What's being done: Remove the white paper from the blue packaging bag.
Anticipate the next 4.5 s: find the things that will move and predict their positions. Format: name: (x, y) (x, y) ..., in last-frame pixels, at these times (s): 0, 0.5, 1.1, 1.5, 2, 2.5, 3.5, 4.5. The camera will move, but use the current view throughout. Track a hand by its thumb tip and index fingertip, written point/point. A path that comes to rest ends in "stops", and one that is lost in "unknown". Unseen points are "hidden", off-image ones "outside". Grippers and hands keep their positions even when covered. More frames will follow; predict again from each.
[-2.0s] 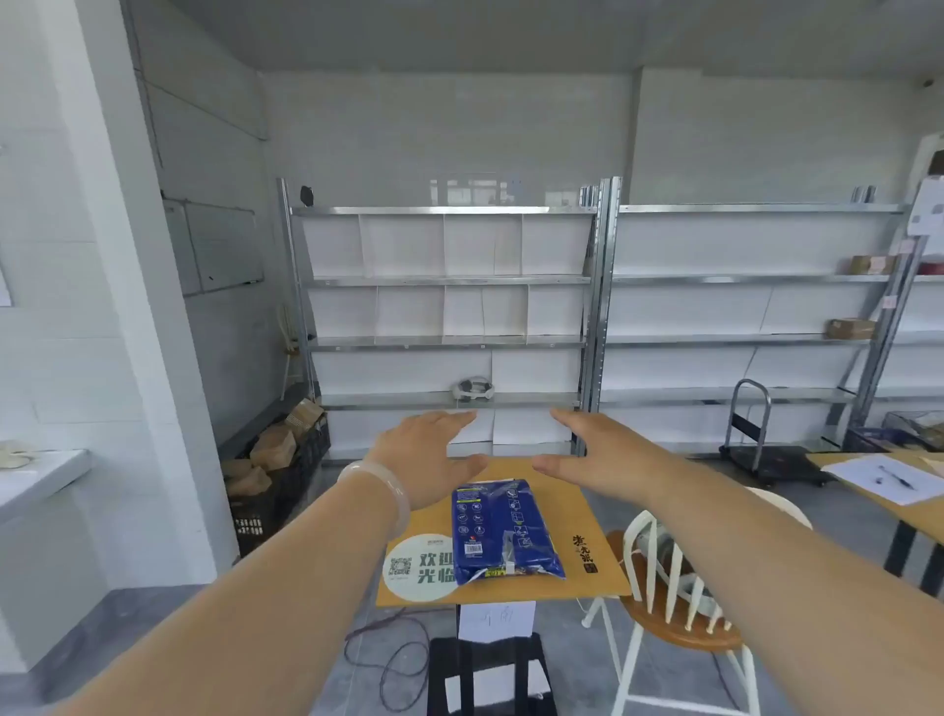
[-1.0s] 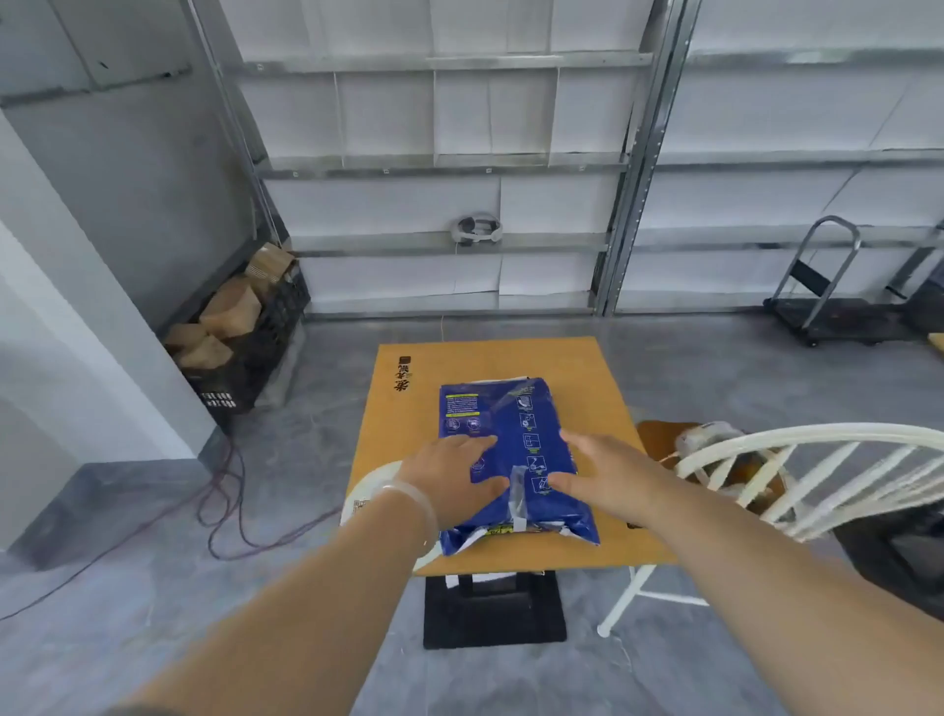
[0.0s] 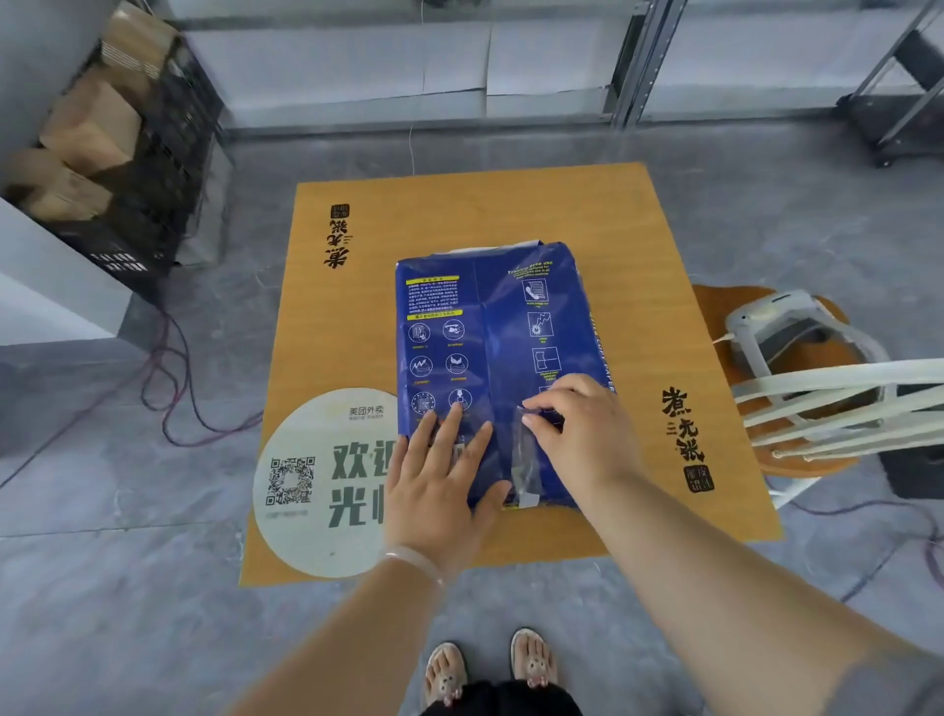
blue packaging bag: (499, 366) (507, 370) (509, 376) (503, 376) (504, 357) (501, 347) (497, 341) (502, 329)
left hand: (501, 477)/(482, 426) (501, 479)/(483, 419) (507, 486)/(483, 419) (494, 492)/(498, 419) (457, 414)/(449, 423) (398, 429)/(420, 385) (415, 483)/(425, 470) (434, 504)/(407, 512)
right hand: (528, 409)/(530, 397) (536, 531)/(543, 537) (528, 526)/(523, 477) (537, 489)/(517, 427) (620, 380)/(615, 409) (667, 398)/(631, 371) (611, 474)/(607, 452) (592, 506)/(600, 499)

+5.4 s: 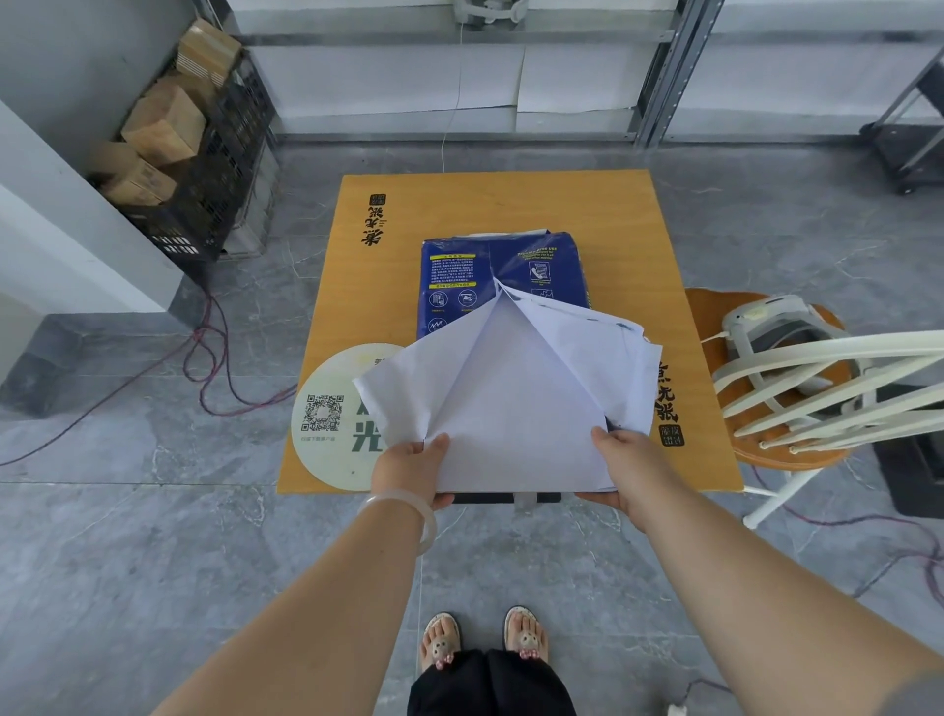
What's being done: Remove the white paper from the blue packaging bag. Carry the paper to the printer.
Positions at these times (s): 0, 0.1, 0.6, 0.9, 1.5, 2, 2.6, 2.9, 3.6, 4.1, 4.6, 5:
stack of white paper: (515, 402) (515, 403) (512, 416) (512, 435) (534, 541) outside hidden hidden hidden hidden hidden hidden
left hand: (442, 433)/(440, 449) (443, 440)/(441, 454) (441, 426)/(441, 447) (432, 446)/(435, 480) (426, 566)/(438, 593) outside unknown
right hand: (590, 430)/(584, 434) (592, 436)/(586, 441) (603, 428)/(596, 435) (604, 462)/(596, 475) (662, 568)/(645, 556) (490, 648)/(474, 613) unknown

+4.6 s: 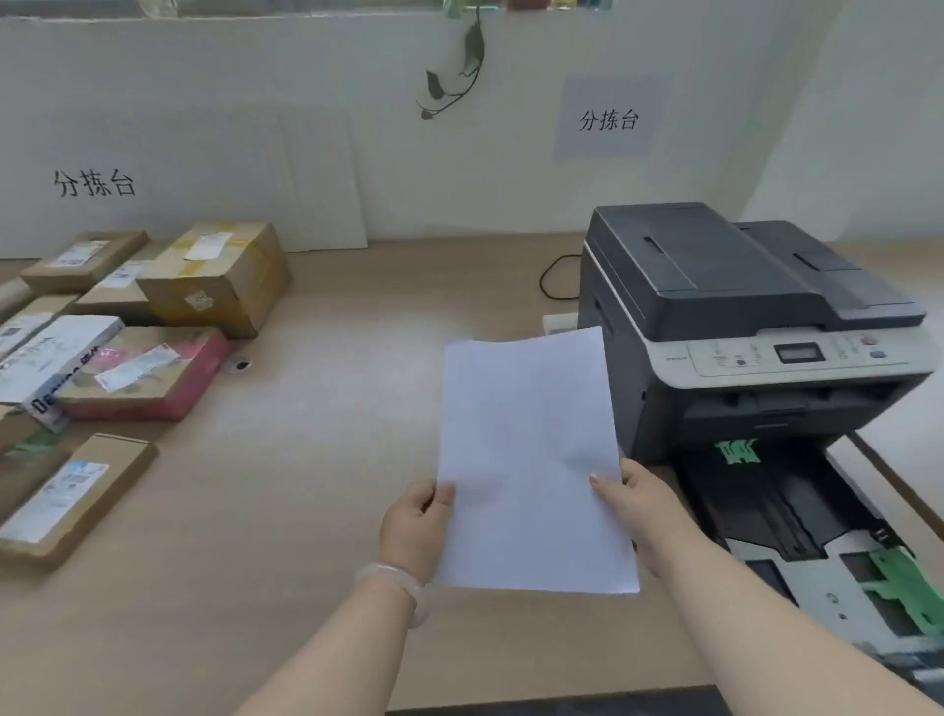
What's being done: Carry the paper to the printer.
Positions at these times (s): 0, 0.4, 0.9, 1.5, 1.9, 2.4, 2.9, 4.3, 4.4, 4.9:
stack of white paper: (531, 461) (541, 425) (542, 422) (502, 434) (540, 484) (545, 468) (500, 427) (558, 430) (559, 401) (624, 418)
left hand: (448, 484)/(460, 504) (489, 455)/(493, 459) (495, 460)/(503, 470) (501, 475)/(502, 478) (460, 486)/(453, 471) (477, 495)/(479, 489) (460, 472)/(457, 480) (506, 462)/(513, 485) (508, 439)/(516, 457) (562, 427)/(564, 432)
right hand: (590, 475)/(583, 473) (585, 471)/(578, 460) (568, 467)/(565, 469) (547, 471)/(544, 465) (610, 492)/(601, 492) (607, 499)/(604, 503) (624, 432)/(619, 428) (594, 457)/(586, 458) (599, 435)/(590, 437) (729, 407)/(713, 432)

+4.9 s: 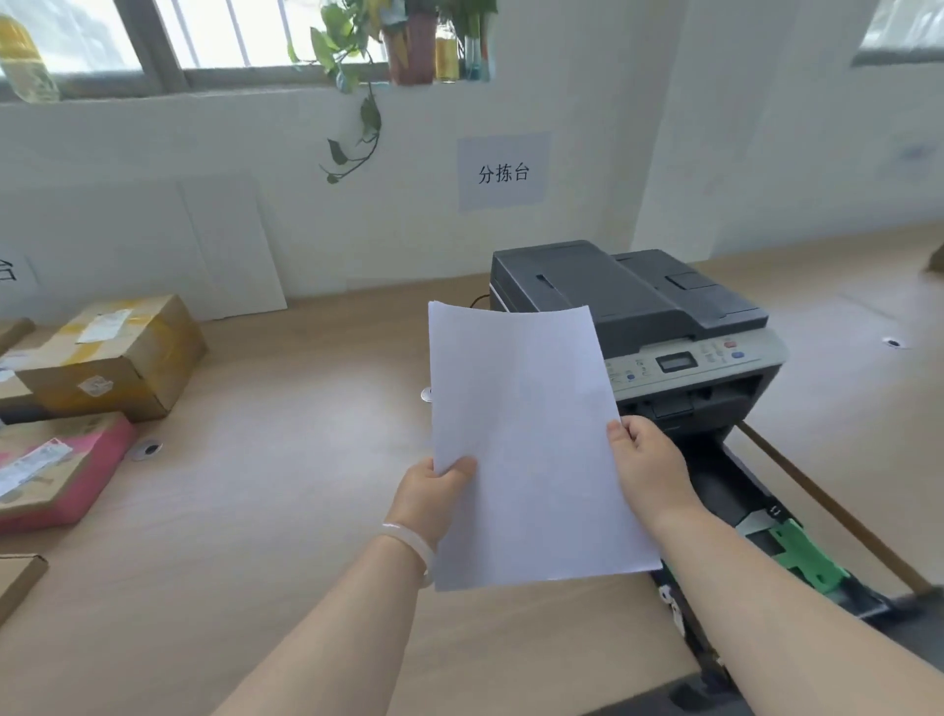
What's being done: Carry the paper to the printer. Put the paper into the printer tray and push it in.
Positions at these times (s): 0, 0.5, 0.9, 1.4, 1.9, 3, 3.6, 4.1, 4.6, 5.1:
stack of white paper: (528, 443) (726, 506) (837, 599) (760, 542) (727, 527) (725, 525) (716, 525) (719, 526) (727, 524) (727, 524)
left hand: (473, 460)/(478, 465) (626, 493)/(648, 521) (722, 575)/(749, 607) (676, 533)/(693, 543) (659, 524)/(673, 539) (655, 525)/(670, 534) (654, 523)/(660, 536) (659, 523)/(642, 523) (663, 537)/(655, 534) (672, 559)/(657, 543)
right hand: (614, 419)/(605, 443) (822, 486)/(806, 511) (900, 556)/(913, 589) (806, 503)/(803, 522) (760, 490)/(751, 496) (763, 490)/(755, 494) (752, 486)/(752, 499) (780, 498)/(758, 492) (807, 516)/(788, 508) (810, 537)/(800, 526)

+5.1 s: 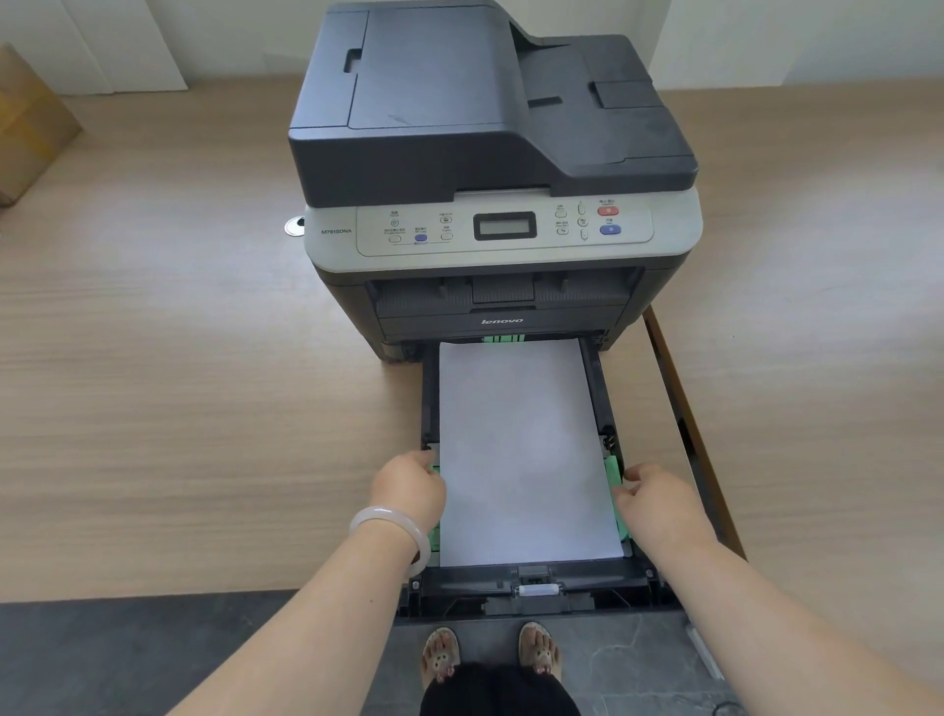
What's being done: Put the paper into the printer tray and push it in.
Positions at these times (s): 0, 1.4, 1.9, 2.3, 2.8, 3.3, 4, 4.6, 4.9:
left hand: (421, 474)/(431, 450) (459, 504)/(453, 451) (446, 505)/(441, 457) (444, 510)/(440, 458) (442, 509)/(441, 456) (434, 513)/(437, 461) (407, 487)/(420, 448) (422, 496)/(416, 467) (431, 501)/(418, 459)

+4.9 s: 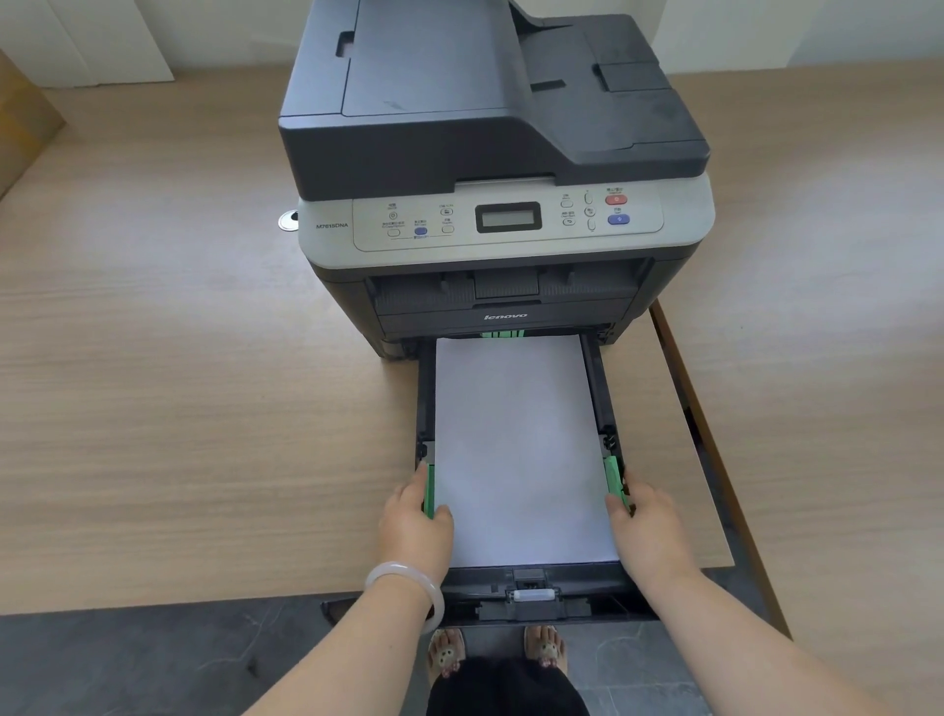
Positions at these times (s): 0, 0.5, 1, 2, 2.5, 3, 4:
left hand: (436, 503)/(422, 459) (428, 488)/(419, 465) (427, 491)/(415, 465) (431, 508)/(421, 461) (427, 499)/(426, 469) (428, 500)/(421, 468) (462, 651)/(433, 498)
right hand: (612, 492)/(625, 462) (609, 492)/(625, 472) (607, 483)/(621, 485) (611, 499)/(626, 496) (628, 521)/(607, 483) (634, 529)/(610, 488) (612, 651)/(592, 495)

